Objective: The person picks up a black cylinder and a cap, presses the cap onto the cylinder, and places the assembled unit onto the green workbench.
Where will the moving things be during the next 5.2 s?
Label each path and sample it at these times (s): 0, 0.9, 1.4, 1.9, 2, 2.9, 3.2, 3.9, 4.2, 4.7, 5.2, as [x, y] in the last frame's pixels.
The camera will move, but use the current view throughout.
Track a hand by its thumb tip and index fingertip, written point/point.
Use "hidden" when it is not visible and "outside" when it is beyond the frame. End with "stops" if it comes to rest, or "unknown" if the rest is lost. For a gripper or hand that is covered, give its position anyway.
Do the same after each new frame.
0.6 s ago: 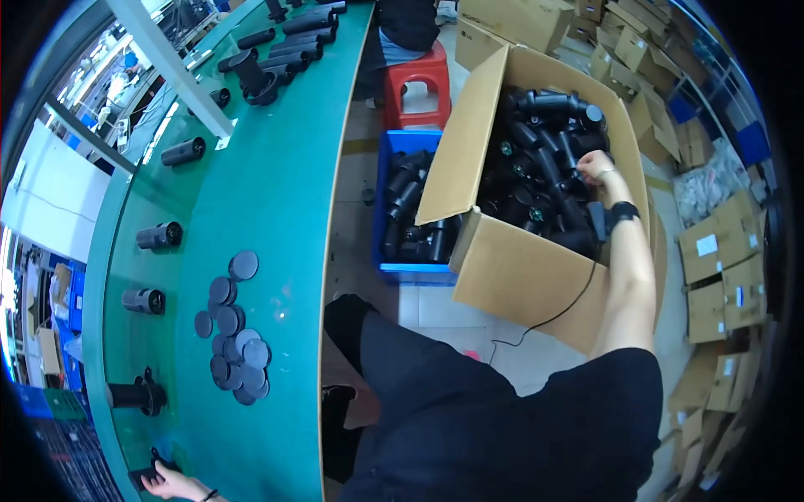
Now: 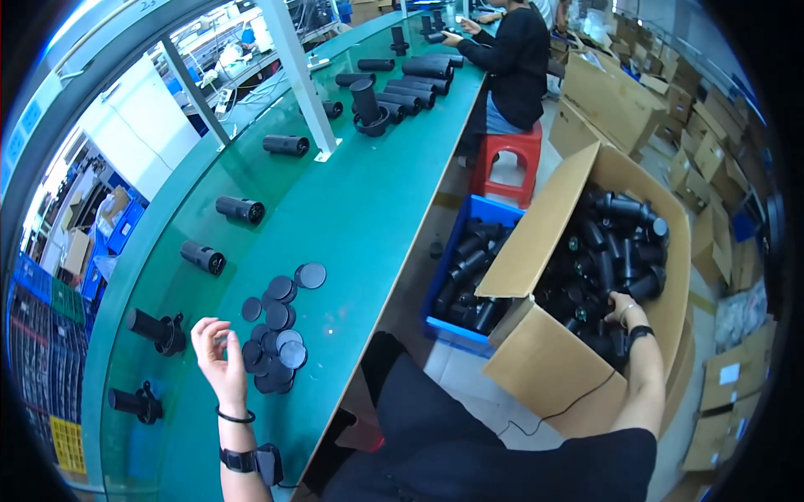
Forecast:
black capped cylinder with flanged base: hidden [392, 376] [138, 449] [138, 444] [140, 454] [136, 431] stops
black capped cylinder with flanged base: hidden hidden hidden hidden hidden hidden [625, 299] [247, 437] [141, 480] [125, 459] [132, 467]
left hand: [232, 333]/[228, 325] [397, 408]/[378, 335] [145, 435]/[134, 437] [135, 433]/[133, 445] [137, 440]/[135, 456] [228, 394]/[222, 380] [251, 395]/[247, 385] [280, 451]/[240, 422] [147, 474]/[141, 475] [129, 452]/[131, 463] [132, 460]/[130, 485]
right hand: [610, 323]/[616, 305] [423, 399]/[370, 359] [357, 382]/[319, 365] [465, 291]/[446, 270] [520, 264]/[507, 245] [609, 339]/[608, 318] [637, 297]/[635, 276] [284, 475]/[224, 439] [313, 435]/[271, 414] [352, 406]/[325, 377] [338, 428]/[315, 399]

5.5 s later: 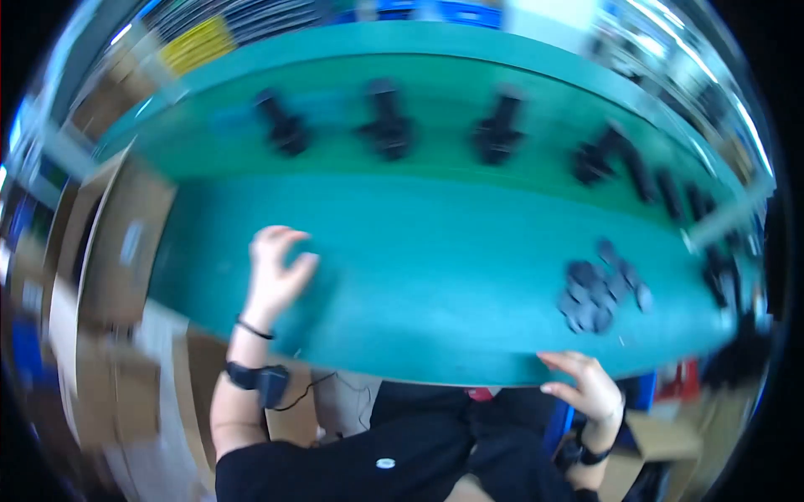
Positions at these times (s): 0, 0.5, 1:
left hand: [304, 253]/[295, 231] [305, 300]/[294, 300] [309, 302]/[293, 294]
right hand: [544, 391]/[544, 355] [479, 363]/[455, 342] [419, 351]/[396, 327]

